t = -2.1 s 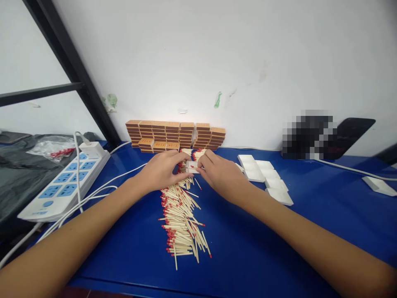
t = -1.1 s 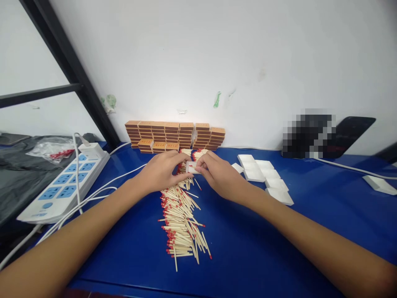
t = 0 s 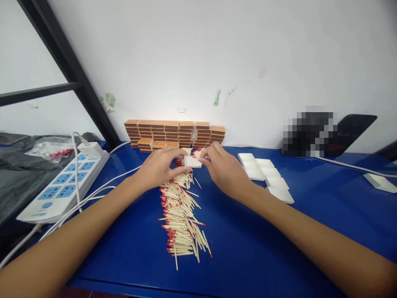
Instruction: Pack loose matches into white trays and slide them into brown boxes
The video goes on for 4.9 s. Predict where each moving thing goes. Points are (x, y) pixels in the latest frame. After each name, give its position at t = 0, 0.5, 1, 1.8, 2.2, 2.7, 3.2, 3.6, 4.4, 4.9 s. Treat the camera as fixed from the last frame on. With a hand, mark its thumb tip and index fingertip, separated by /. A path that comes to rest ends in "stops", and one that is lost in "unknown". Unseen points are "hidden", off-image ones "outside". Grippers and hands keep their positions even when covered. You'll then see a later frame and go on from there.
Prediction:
small white matchbox tray: (193, 162) (193, 164) (196, 166) (195, 166) (188, 158) (185, 156) (188, 159) stops
few red-tipped matches: (197, 158) (198, 158) (196, 165) (195, 166) hidden hidden hidden hidden hidden hidden
few red-tipped matches: hidden hidden hidden hidden hidden (200, 187) (191, 192) (195, 185) (193, 162) hidden
left hand: (192, 170)/(189, 158) (194, 173)/(189, 161) (193, 175)/(192, 160) (193, 175)/(192, 160) (186, 167)/(183, 153) (185, 165)/(182, 152) (186, 167)/(183, 154) stops
right hand: (202, 158)/(202, 160) (204, 157)/(203, 160) (200, 162)/(200, 166) (198, 166)/(198, 166) (199, 169)/(197, 170) (204, 185)/(205, 188) (193, 192)/(196, 194) (200, 183)/(202, 188) (201, 165)/(204, 168) (203, 187)/(208, 193)

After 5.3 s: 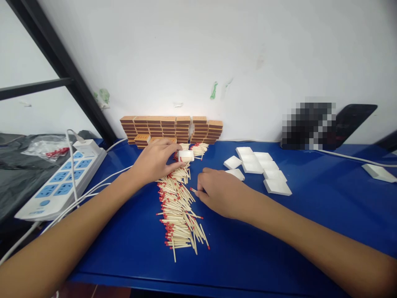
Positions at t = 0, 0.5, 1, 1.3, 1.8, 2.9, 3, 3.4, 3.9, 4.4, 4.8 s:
small white matchbox tray: (186, 156) (194, 164) (184, 152) stops
red-tipped match: (195, 191) (195, 163) hidden hidden hidden hidden hidden hidden hidden hidden hidden
few red-tipped matches: hidden hidden hidden hidden hidden hidden (188, 176) (190, 174) (194, 174) stops
left hand: (185, 164)/(181, 151) (192, 173)/(189, 158) (183, 160)/(179, 148) (183, 161)/(180, 149) (182, 161)/(178, 148) (182, 160)/(179, 149) (182, 160)/(179, 150) stops
right hand: (199, 191)/(204, 196) (202, 162)/(202, 162) (191, 171)/(195, 171) (186, 172)/(189, 174) (191, 171)/(194, 175) (193, 172)/(197, 171) (192, 177)/(195, 174) (195, 176)/(196, 175) (201, 174)/(203, 179) stops

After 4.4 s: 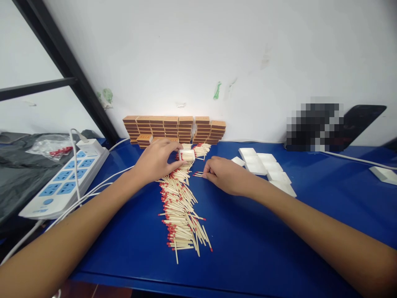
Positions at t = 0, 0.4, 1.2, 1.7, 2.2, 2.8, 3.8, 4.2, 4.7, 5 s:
small white matchbox tray: (187, 155) (188, 155) (194, 161) (185, 151) (186, 154) (184, 150) (194, 162) (187, 153) stops
few red-tipped matches: (198, 175) (198, 176) (195, 161) hidden hidden hidden hidden hidden hidden hidden
red-tipped match: hidden hidden (203, 172) (203, 172) (203, 172) (203, 172) (194, 161) hidden hidden hidden
left hand: (185, 162)/(183, 149) (185, 163)/(182, 149) (192, 170)/(188, 155) (185, 159)/(182, 147) (184, 162)/(182, 148) (182, 158)/(180, 145) (193, 171)/(190, 156) (184, 161)/(181, 148) stops
right hand: (207, 173)/(208, 180) (206, 174)/(208, 179) (203, 162)/(203, 163) (205, 165)/(206, 167) (197, 166)/(193, 164) (199, 169)/(199, 170) (200, 161)/(200, 162) (194, 182)/(198, 185) (198, 189)/(200, 193) (203, 185)/(205, 190)

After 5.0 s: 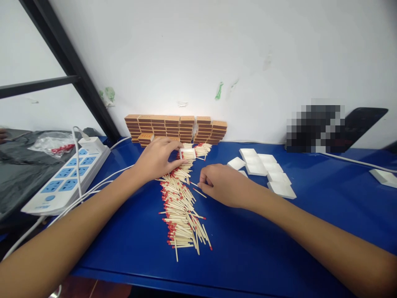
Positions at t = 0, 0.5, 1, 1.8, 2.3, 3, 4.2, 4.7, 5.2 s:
small white matchbox tray: (188, 153) (188, 154) (190, 156) (193, 160) (192, 158) stops
few red-tipped matches: (196, 185) (198, 189) (197, 187) (194, 160) hidden hidden hidden hidden hidden
few red-tipped matches: hidden hidden hidden hidden (192, 187) (194, 185) (193, 159) hidden hidden
left hand: (186, 161)/(183, 149) (186, 162)/(183, 149) (189, 164)/(184, 151) (193, 168)/(189, 154) (190, 167)/(186, 154) stops
right hand: (204, 184)/(206, 189) (207, 188)/(210, 194) (204, 185)/(207, 189) (199, 166)/(202, 169) (199, 190)/(199, 191) (199, 188)/(206, 189) (196, 171)/(197, 173) (190, 178)/(195, 178) (202, 174)/(203, 178)

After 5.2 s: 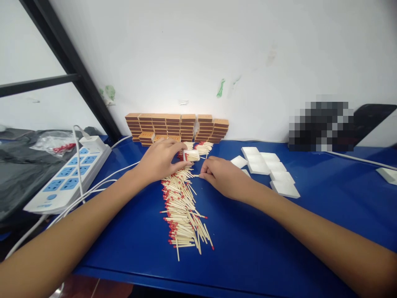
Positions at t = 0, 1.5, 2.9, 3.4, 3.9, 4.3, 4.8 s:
small white matchbox tray: (192, 156) (190, 153) (198, 163) (192, 155) stops
left hand: (190, 164)/(186, 150) (187, 160)/(184, 148) (198, 173)/(194, 159) (191, 162)/(186, 150) stops
right hand: (204, 173)/(204, 177) (199, 171)/(198, 169) (204, 160)/(204, 160) (197, 181)/(198, 184) (198, 188)/(200, 191) (206, 185)/(206, 189) (203, 184)/(204, 189)

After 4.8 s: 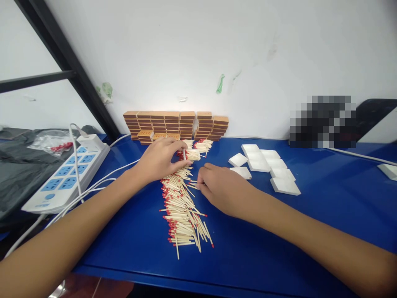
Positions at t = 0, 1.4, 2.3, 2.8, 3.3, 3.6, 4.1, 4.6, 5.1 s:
small white matchbox tray: (192, 154) (193, 156) (194, 157) (198, 162) (190, 152) stops
few red-tipped matches: (193, 182) (195, 186) (195, 186) (198, 158) hidden hidden hidden hidden hidden
left hand: (191, 163)/(186, 149) (191, 165)/(187, 151) (192, 167)/(189, 152) (198, 172)/(194, 157) (190, 160)/(185, 148) stops
right hand: (202, 182)/(203, 187) (201, 183)/(203, 187) (202, 183)/(203, 186) (205, 158)/(204, 160) (197, 185)/(199, 186) (196, 191)/(197, 193) (194, 193)/(196, 192) (194, 195)/(198, 193) (201, 190)/(205, 191)

